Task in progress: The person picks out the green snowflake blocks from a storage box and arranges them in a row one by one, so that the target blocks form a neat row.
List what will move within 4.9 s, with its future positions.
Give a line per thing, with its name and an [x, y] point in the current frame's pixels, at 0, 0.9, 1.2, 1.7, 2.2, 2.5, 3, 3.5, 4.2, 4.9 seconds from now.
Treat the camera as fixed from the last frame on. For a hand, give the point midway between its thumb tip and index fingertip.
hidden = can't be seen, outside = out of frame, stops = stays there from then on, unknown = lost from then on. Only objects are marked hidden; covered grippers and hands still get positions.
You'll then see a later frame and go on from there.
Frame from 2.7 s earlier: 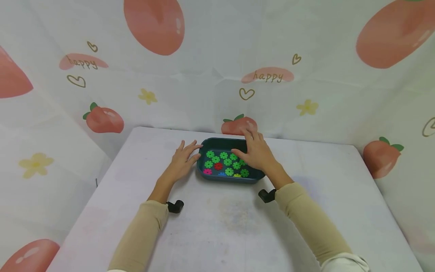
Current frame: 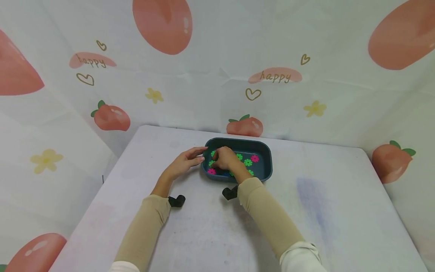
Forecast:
green snowflake block: [211, 164] [220, 153] [224, 149] [238, 149] [254, 151] [267, 151] [278, 157] [279, 163] stops
right hand: [210, 164] [219, 153] [223, 149] [238, 149] [255, 151] [267, 151] [280, 156] [280, 161] [279, 161] [279, 147]

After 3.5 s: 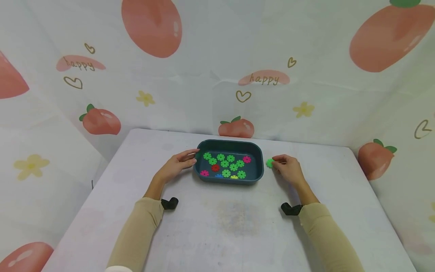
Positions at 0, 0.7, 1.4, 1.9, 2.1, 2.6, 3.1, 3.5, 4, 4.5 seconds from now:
right hand: [271, 161] [270, 161] [270, 147] [258, 145] [252, 145] [240, 145] [224, 149] unknown

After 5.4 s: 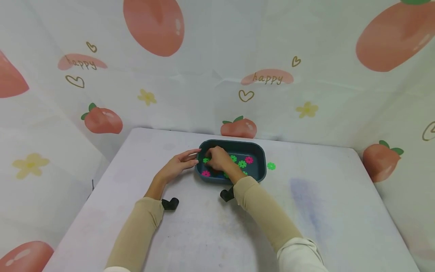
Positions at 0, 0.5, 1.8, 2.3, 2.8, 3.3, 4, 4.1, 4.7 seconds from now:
green snowflake block: [206, 160] [208, 158] [230, 148] [241, 147] [253, 148] [270, 152] [282, 163] [282, 164] [280, 167]
right hand: [203, 161] [205, 155] [228, 145] [241, 144] [254, 147] [272, 151] [283, 162] [284, 163] [283, 166]

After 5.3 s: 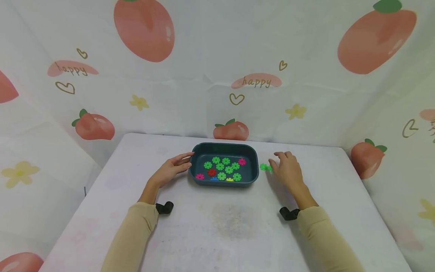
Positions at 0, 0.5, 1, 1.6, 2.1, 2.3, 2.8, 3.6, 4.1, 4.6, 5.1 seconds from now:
right hand: [272, 158] [264, 150] [252, 148] [235, 150] [220, 148] [216, 150] [205, 157] [202, 164] [203, 166] [204, 167] [207, 163]

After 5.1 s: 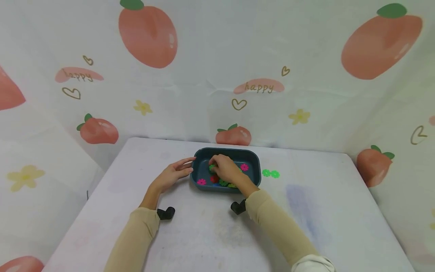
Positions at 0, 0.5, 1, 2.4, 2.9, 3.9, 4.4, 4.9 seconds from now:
green snowflake block: [213, 168] [216, 164] [222, 161] [252, 156] [263, 157] [282, 169] [283, 173] [283, 175]
right hand: [208, 168] [212, 164] [219, 160] [251, 155] [262, 155] [285, 169] stops

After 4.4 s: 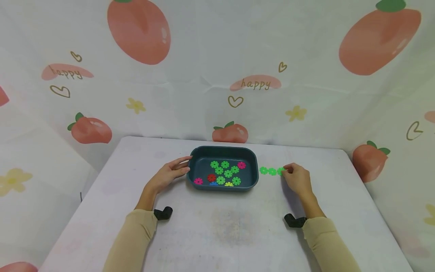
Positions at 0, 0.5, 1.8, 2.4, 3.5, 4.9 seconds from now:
right hand: [284, 170] [283, 168] [258, 150] [241, 153] [209, 159] [210, 164]

